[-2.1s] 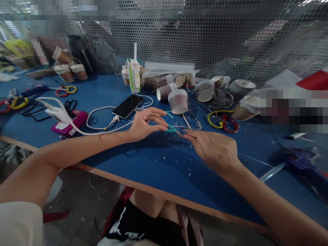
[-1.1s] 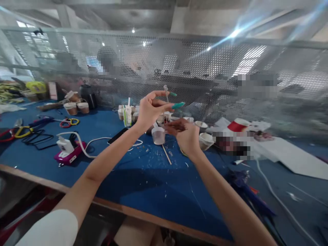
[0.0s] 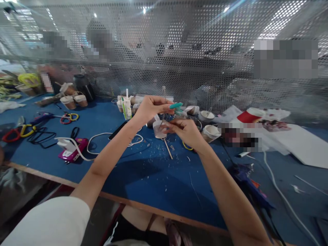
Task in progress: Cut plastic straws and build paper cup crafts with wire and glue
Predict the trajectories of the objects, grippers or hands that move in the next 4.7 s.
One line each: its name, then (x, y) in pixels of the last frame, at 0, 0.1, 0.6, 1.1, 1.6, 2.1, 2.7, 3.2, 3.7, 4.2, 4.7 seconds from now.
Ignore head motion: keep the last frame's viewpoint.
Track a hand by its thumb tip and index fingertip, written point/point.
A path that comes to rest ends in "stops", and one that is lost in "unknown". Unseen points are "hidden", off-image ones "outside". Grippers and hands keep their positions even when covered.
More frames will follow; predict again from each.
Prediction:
thin tape-wrapped wire stem: (166, 115) (164, 115) (167, 116) (165, 116) (165, 116) (164, 114) (162, 113) (160, 112) (160, 106) stops
left hand: (176, 106)/(169, 110) (178, 106)/(169, 110) (177, 109)/(175, 107) (177, 112)/(175, 108) (174, 107)/(171, 104) (171, 107)/(170, 103) (169, 105)/(169, 100) (169, 107)/(169, 100) (168, 105)/(167, 97) (171, 107)/(169, 99) (172, 108)/(170, 100)
right hand: (164, 124)/(163, 127) (164, 125)/(168, 126) (165, 122)/(162, 126) (165, 121)/(164, 127) (165, 122)/(167, 125) (164, 124)/(165, 123) (164, 124)/(169, 123) (165, 123)/(166, 127) (167, 122)/(171, 125) (166, 124)/(167, 125) (168, 123)/(167, 127)

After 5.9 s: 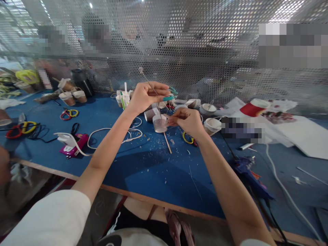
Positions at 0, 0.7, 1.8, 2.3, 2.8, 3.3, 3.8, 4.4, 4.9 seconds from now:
thin tape-wrapped wire stem: (157, 96) (159, 95) (158, 93) (158, 94) (158, 93) (159, 92) (160, 90) stops
left hand: (170, 97)/(168, 89) (169, 98)/(169, 89) (169, 99)/(169, 87) (170, 94)/(165, 97) (168, 94)/(166, 94) (168, 92)/(162, 94) (169, 93)/(169, 93) stops

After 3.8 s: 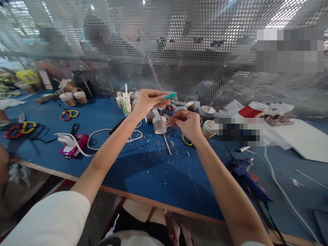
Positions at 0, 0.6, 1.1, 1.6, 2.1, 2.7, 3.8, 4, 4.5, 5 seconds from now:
left hand: (169, 95)/(169, 96) (170, 97)/(170, 97) (169, 97)/(170, 98) (172, 98)/(170, 98) (170, 100)/(169, 98) (169, 101)/(169, 99) stops

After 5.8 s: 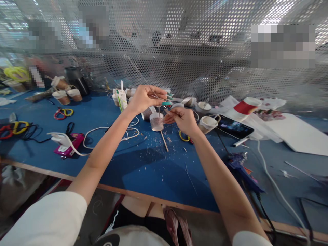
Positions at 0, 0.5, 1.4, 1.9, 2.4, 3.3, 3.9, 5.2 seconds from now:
left hand: (167, 103)/(167, 94) (166, 99)/(165, 91) stops

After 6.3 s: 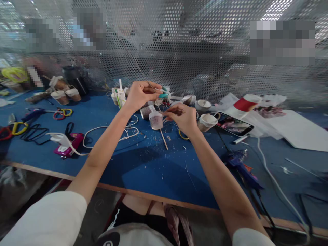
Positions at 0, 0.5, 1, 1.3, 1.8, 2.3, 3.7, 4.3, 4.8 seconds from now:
thin tape-wrapped wire stem: (149, 79) (147, 76) (145, 76) (147, 76) (147, 76) (148, 75) (151, 74) stops
right hand: (163, 112)/(167, 112) (164, 109)/(165, 114) (164, 111)/(166, 115) (165, 109)/(165, 116) (164, 110)/(166, 116) (164, 111)/(168, 113) (163, 109)/(160, 116) (162, 112)/(163, 117) (160, 113)/(163, 115)

